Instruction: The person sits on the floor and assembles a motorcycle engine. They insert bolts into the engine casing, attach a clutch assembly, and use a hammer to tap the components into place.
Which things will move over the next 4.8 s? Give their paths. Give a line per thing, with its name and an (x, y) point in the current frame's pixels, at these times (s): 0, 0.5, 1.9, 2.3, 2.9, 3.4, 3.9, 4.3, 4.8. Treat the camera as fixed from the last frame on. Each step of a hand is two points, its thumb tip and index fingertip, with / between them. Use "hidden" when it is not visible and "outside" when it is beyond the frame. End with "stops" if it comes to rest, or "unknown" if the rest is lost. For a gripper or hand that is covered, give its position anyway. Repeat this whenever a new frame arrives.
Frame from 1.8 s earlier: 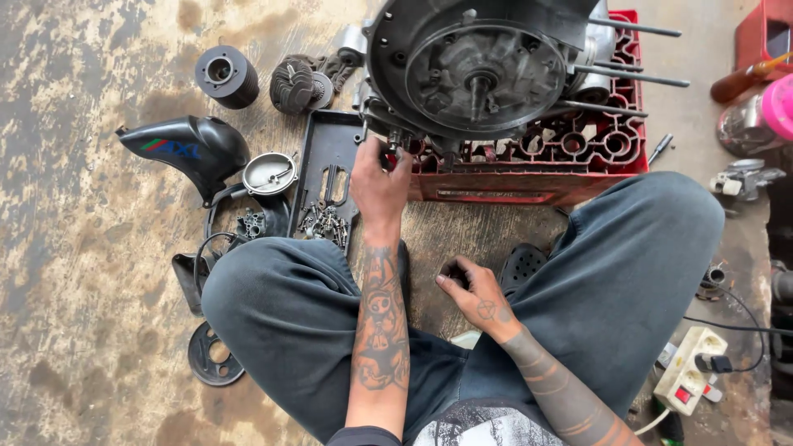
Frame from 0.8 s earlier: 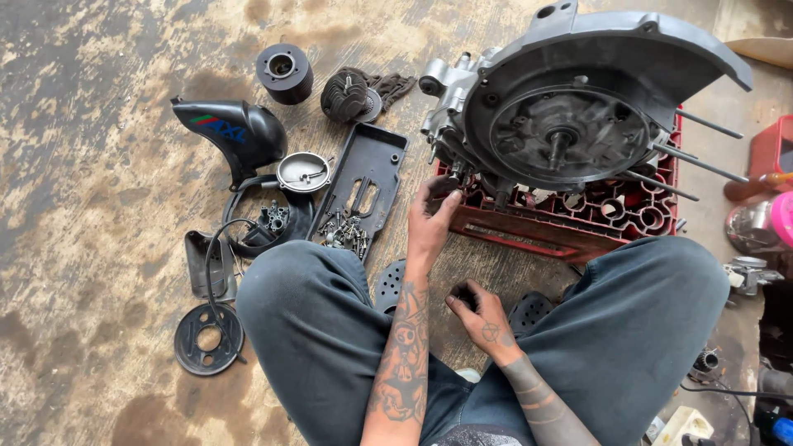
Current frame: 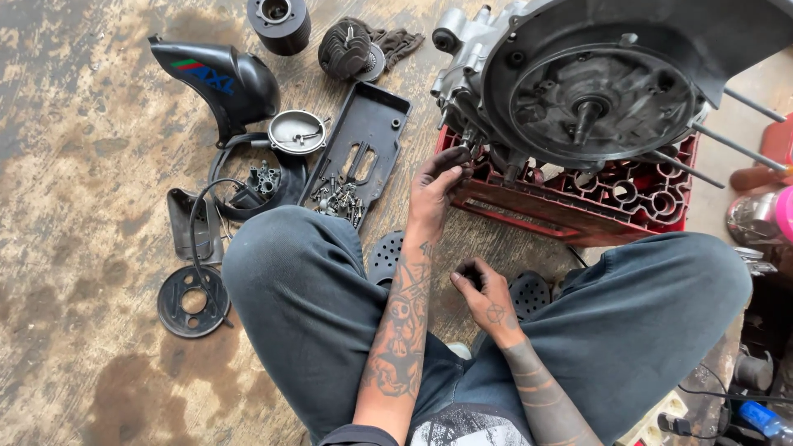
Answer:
metal gear selector box with round pulley: hidden hidden hidden (238, 269) (238, 269) (242, 270) (217, 298) (229, 380) (554, 369)
left hand: (458, 169)/(456, 150) (463, 168)/(460, 147) (270, 240)/(253, 215) (227, 288)/(215, 280) (315, 319)/(295, 318) (249, 266)/(235, 274) (219, 302)/(217, 298) (229, 430)/(221, 328) (534, 401)/(544, 319)
right hand: (454, 277)/(457, 275) (456, 271)/(460, 269) (476, 324)/(479, 294) (473, 348)/(481, 329) (474, 337)/(482, 322) (480, 340)/(488, 326) (486, 337)/(494, 322) (501, 324)/(500, 301) (560, 410)/(579, 343)

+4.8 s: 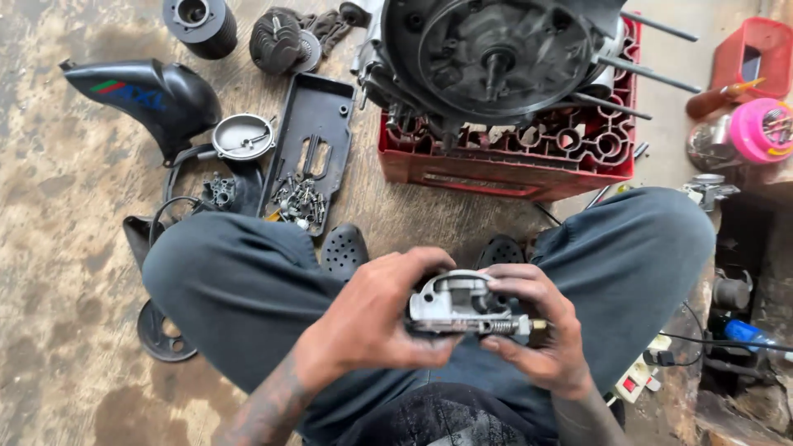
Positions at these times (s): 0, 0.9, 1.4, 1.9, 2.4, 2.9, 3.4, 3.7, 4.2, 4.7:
metal gear selector box with round pulley: (463, 307) (446, 272) (461, 275) (458, 288) (455, 289) (435, 272) (436, 233) (460, 200) (425, 166) (420, 159)
left hand: (447, 339)/(449, 264) (424, 262)/(426, 235) (445, 312)/(435, 242) (450, 322)/(428, 265) (454, 323)/(424, 263) (438, 299)/(394, 249) (404, 235)/(408, 222) (415, 201)/(433, 180) (394, 158)/(402, 157) (397, 153)/(411, 152)
right hand: (480, 344)/(491, 280) (432, 301)/(471, 241) (476, 305)/(481, 245) (481, 313)/(482, 266) (480, 311)/(486, 267) (454, 308)/(470, 258) (464, 232)/(459, 200) (484, 212)/(489, 179) (401, 211)/(464, 147) (391, 182)/(458, 143)

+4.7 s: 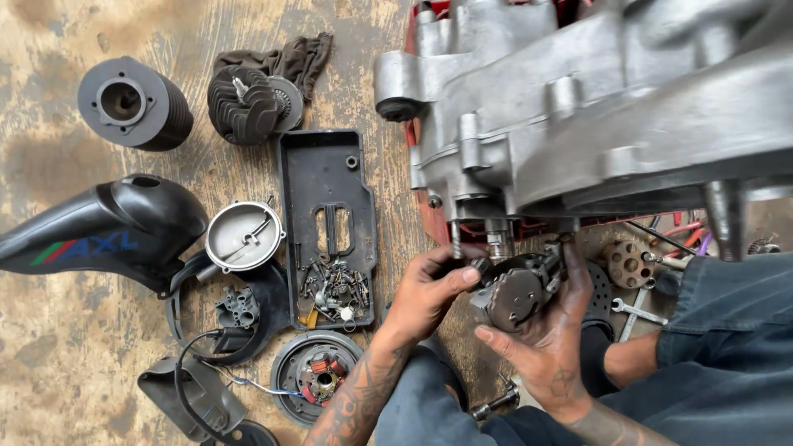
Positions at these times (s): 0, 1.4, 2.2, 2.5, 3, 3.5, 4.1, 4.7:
metal gear selector box with round pulley: (518, 291) (517, 280) (521, 261) (519, 278) (526, 273) (523, 271) (525, 269) (515, 274)
left hand: (474, 278)/(484, 257) (480, 247)/(480, 225) (484, 235)/(480, 221) (483, 243)/(486, 235) (490, 236)/(497, 240) (491, 235)/(493, 241) (494, 233)/(502, 232) (488, 232)/(500, 233)
right hand: (486, 335)/(566, 249) (495, 318)/(563, 246) (503, 301)/(564, 236) (501, 315)/(567, 253) (511, 312)/(569, 251) (503, 303)/(568, 240) (499, 301)/(568, 237) (488, 312)/(566, 248)

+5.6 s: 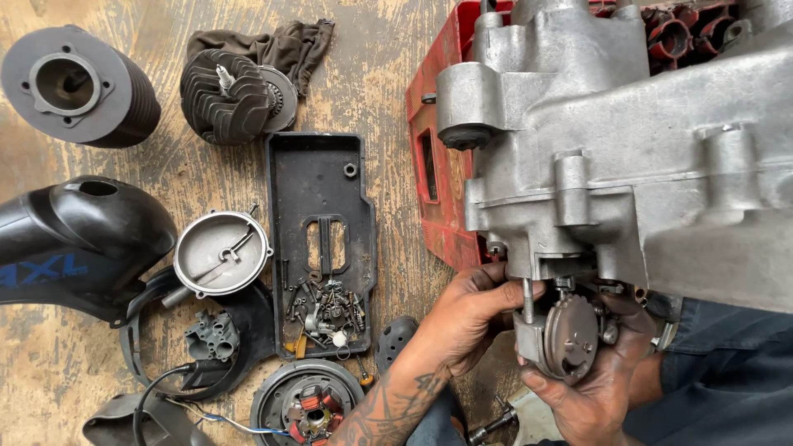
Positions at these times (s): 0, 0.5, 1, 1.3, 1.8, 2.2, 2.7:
metal gear selector box with round pulley: (564, 334) (571, 338) (582, 345) (583, 344) (582, 346) (576, 346) (587, 341)
left hand: (528, 294)/(540, 283) (525, 294)/(549, 282) (532, 299)/(551, 290) (535, 298)/(548, 291) (534, 298)/(547, 290) (535, 298)/(549, 292) (540, 297)/(559, 291)
right hand: (534, 375)/(611, 300) (545, 384)/(618, 302) (555, 388)/(631, 307) (556, 387)/(629, 301) (554, 383)/(635, 310) (546, 384)/(633, 316) (555, 378)/(638, 311)

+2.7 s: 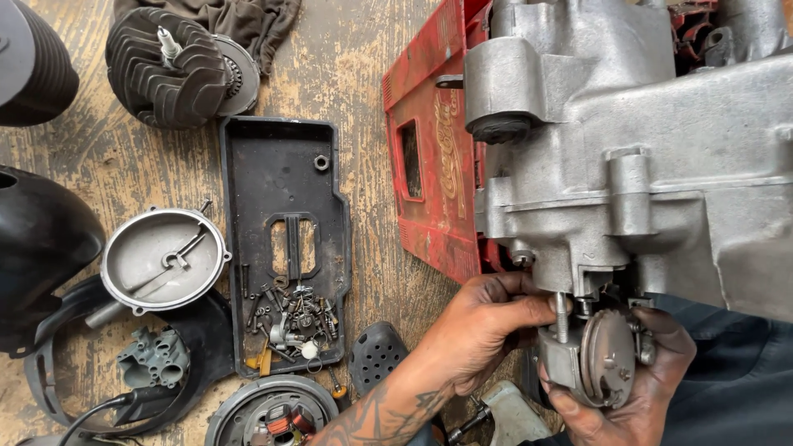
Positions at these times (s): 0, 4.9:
metal gear selector box with round pulley: (595, 356) (599, 372)
left hand: (545, 309)/(561, 301) (549, 318)/(558, 321)
right hand: (559, 397)/(643, 320) (565, 416)/(644, 335)

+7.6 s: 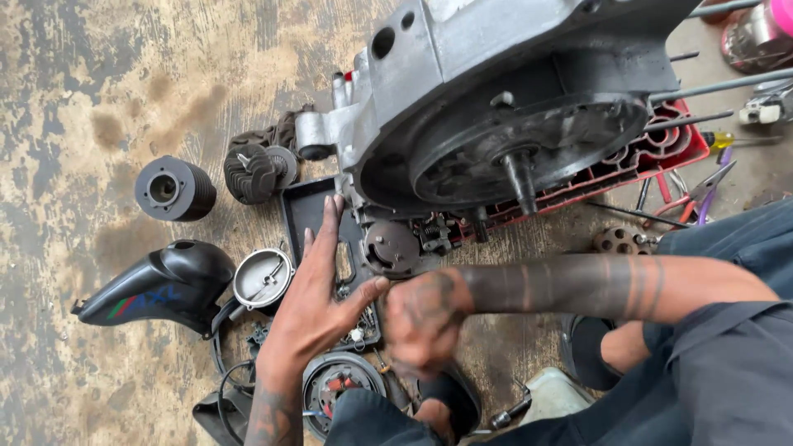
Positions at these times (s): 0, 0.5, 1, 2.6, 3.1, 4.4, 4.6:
left hand: (386, 283)/(329, 197) (394, 286)/(350, 199) (387, 284)/(352, 218) (403, 308)/(362, 238) (393, 300)/(364, 252) (410, 291)/(354, 236) (432, 280)/(346, 244)
right hand: (429, 381)/(427, 370) (430, 389)/(435, 383) (404, 342)/(419, 335) (433, 443)/(446, 423) (430, 412)/(434, 391) outside/(483, 444) outside

